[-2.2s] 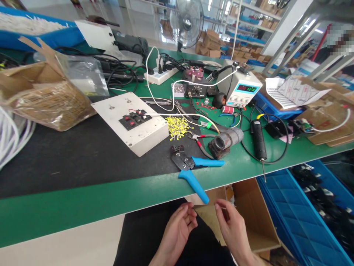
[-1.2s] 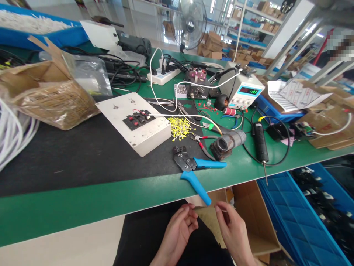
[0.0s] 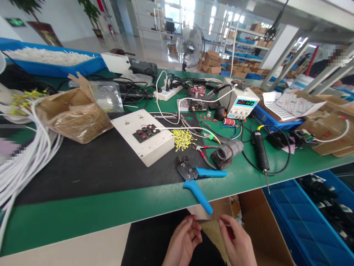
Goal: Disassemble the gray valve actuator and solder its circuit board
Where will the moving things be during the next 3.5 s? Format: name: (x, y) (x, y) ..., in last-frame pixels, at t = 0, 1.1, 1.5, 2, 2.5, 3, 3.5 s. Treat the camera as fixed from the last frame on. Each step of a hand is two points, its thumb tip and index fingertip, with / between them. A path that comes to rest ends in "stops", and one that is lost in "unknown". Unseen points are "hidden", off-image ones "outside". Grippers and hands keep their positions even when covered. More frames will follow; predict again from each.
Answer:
left hand: (192, 220)/(196, 218) (192, 219)/(196, 218) (192, 220)/(196, 218) (192, 219)/(196, 218) (182, 240)/(187, 225) (147, 147)/(143, 136) (150, 143)/(144, 132)
right hand: (222, 225)/(220, 220) (220, 225)/(218, 220) (222, 222)/(220, 219) (221, 225)/(219, 220) (215, 209)/(214, 197) (158, 131)/(156, 128) (155, 127)/(155, 128)

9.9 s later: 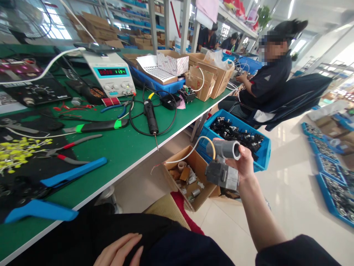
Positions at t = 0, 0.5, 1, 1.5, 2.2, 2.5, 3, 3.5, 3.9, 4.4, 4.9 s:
gray valve actuator with cable: (224, 164) (231, 165) (234, 163) (222, 173) (156, 199) (135, 195) (132, 192) (127, 191) (139, 180) (152, 177) (153, 177)
red-handled cutting pliers: (65, 151) (65, 151) (65, 151) (65, 151) (65, 151) (65, 151) (65, 157) (124, 110) (194, 180) (191, 181) (188, 183)
right hand: (236, 145)/(214, 141) (244, 141)/(216, 140) (248, 143)/(226, 141) (238, 150)/(209, 139) (165, 170)/(143, 162) (105, 147)/(107, 141) (54, 169)/(72, 163) (105, 110)/(108, 120) (195, 188)/(199, 189) (193, 189)/(198, 188) (191, 191)/(197, 190)

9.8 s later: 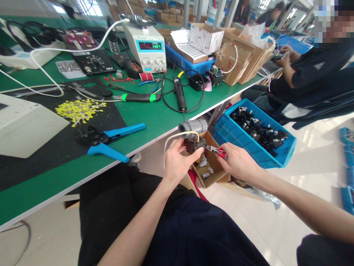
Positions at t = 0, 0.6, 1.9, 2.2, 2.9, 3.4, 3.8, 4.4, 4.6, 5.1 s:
gray valve actuator with cable: (194, 137) (195, 138) (193, 137) (194, 138) (191, 136) (191, 136) (190, 135) stops
red-handled cutting pliers: (219, 151) (220, 153) (215, 159) (215, 160) (216, 160) (214, 161) (214, 159) (226, 165) stops
left hand: (201, 150)/(194, 140) (202, 149)/(195, 138) (201, 136)/(197, 136) (203, 138)/(199, 137) (199, 135)/(198, 137) (200, 135)/(198, 136) (199, 134)/(197, 136) (195, 130)/(196, 135) stops
right hand: (219, 155)/(222, 154) (220, 155)/(223, 158) (212, 161)/(215, 164) (212, 162)/(215, 165) (214, 161)/(215, 161) (212, 162)/(212, 159) (213, 162)/(212, 158) (223, 173)/(225, 181) (224, 174)/(230, 183) (223, 176)/(230, 185)

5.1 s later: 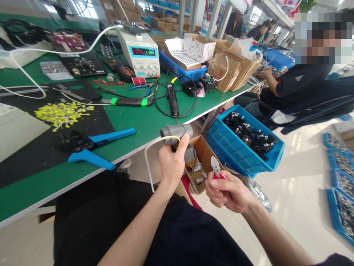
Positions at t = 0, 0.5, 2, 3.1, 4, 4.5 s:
gray valve actuator with cable: (178, 140) (178, 140) (181, 142) (179, 144) (183, 147) (182, 149)
red-handled cutting pliers: (217, 173) (219, 172) (206, 168) (200, 168) (201, 171) (200, 173)
left hand: (187, 136)/(189, 141) (186, 136)/(189, 141) (191, 140)/(190, 141) (185, 143)/(185, 145) (191, 147)/(189, 145) (189, 147)/(187, 147)
right hand: (212, 184)/(220, 192) (214, 183)/(222, 192) (203, 169)/(203, 168) (196, 169)/(199, 174) (197, 170)/(200, 176) (196, 170)/(200, 180)

